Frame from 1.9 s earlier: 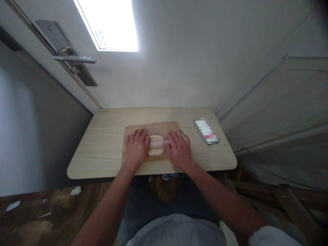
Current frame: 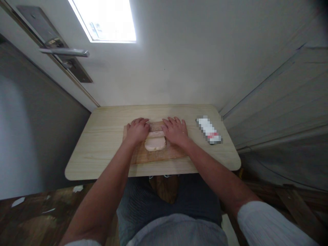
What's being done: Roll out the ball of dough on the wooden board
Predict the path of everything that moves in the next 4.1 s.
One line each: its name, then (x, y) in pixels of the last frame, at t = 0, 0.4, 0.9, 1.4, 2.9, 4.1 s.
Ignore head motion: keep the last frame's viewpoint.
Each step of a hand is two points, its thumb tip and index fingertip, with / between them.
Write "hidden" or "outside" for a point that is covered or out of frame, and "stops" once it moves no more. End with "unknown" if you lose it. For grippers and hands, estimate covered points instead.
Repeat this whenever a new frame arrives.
left hand: (147, 124)/(149, 121) (147, 124)/(149, 121) (148, 126)/(149, 122) (149, 129)/(149, 126) stops
right hand: (163, 126)/(163, 120) (163, 126)/(164, 120) (164, 129)/(165, 121) (164, 133)/(166, 127) stops

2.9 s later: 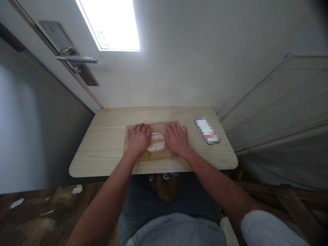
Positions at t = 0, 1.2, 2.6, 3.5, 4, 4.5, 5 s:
wooden rolling pin: (157, 138) (158, 138) (160, 145) (159, 139) (159, 135) (160, 137) (159, 139)
left hand: (149, 130)/(150, 127) (150, 131)/(150, 127) (151, 143)/(151, 135) (150, 132)/(150, 128) (150, 129)/(151, 126) (154, 129)/(154, 126) (155, 128)/(153, 125)
right hand: (164, 132)/(165, 127) (164, 133)/(166, 129) (168, 146)/(170, 137) (167, 133)/(167, 129) (167, 130)/(166, 127) (165, 131)/(166, 124) (166, 134)/(167, 127)

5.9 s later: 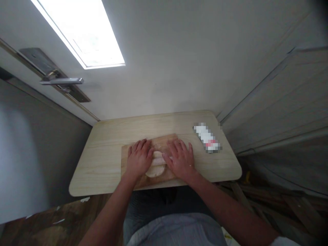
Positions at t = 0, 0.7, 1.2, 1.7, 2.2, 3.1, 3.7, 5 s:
wooden rolling pin: (159, 161) (159, 162) (158, 164) (158, 158) (158, 154) (158, 154) (158, 160) (161, 170)
left hand: (152, 149)/(151, 142) (151, 150)/(151, 144) (151, 155)/(150, 149) (151, 147)/(150, 142) (149, 142)/(150, 139) (149, 143)/(149, 141) (151, 150)/(149, 143) (153, 166)/(149, 154)
right hand: (164, 154)/(167, 143) (165, 154)/(168, 144) (165, 158)/(166, 147) (163, 149)/(166, 139) (161, 143)/(164, 133) (162, 144)/(165, 134) (163, 154)/(168, 143) (167, 172)/(171, 157)

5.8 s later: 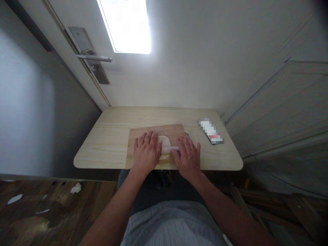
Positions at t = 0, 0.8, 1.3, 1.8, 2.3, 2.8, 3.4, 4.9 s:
wooden rolling pin: (167, 150) (165, 143) (164, 139) (164, 139) (164, 143) (167, 148) (166, 152) (163, 149)
left hand: (161, 143)/(158, 134) (159, 133)/(158, 129) (158, 127)/(157, 124) (158, 128)/(157, 124) (160, 134)/(157, 128) (161, 145)/(159, 135) (157, 158)/(155, 149) (156, 140)/(155, 133)
right hand: (174, 150)/(177, 139) (171, 135)/(173, 130) (170, 129)/(171, 123) (169, 129)/(173, 123) (170, 136)/(174, 129) (172, 148)/(177, 136) (173, 156)/(175, 148) (169, 140)/(170, 132)

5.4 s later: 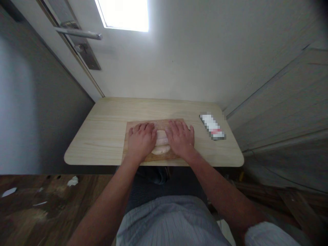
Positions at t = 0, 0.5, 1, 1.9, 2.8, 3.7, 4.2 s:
wooden rolling pin: (161, 141) (161, 139) (160, 135) (160, 135) (161, 143) (160, 137) (159, 134)
left hand: (156, 131)/(154, 127) (154, 127)/(153, 124) (152, 121)/(151, 121) (152, 122)/(151, 122) (154, 134)/(152, 129) (152, 126)/(151, 124) (150, 122)/(149, 120)
right hand: (167, 130)/(169, 121) (166, 128)/(167, 120) (165, 123)/(166, 116) (167, 123)/(169, 116) (167, 135)/(170, 126) (164, 125)/(167, 118) (164, 120)/(167, 115)

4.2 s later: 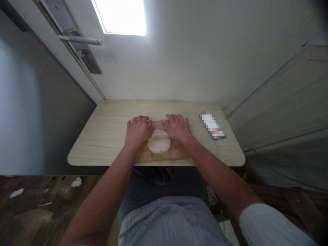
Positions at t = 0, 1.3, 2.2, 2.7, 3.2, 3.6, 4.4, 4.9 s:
left hand: (149, 123)/(149, 121) (149, 112)/(146, 115) (150, 116)/(147, 120) (152, 125)/(149, 124) (153, 130)/(151, 125) (153, 126)/(152, 124) (153, 125)/(151, 123) (159, 125)/(157, 124)
right hand: (164, 121)/(167, 116) (162, 114)/(168, 113) (165, 118)/(168, 115) (167, 126)/(169, 120) (166, 130)/(168, 124) (165, 128)/(166, 122) (166, 126)/(166, 119) (172, 127)/(173, 121)

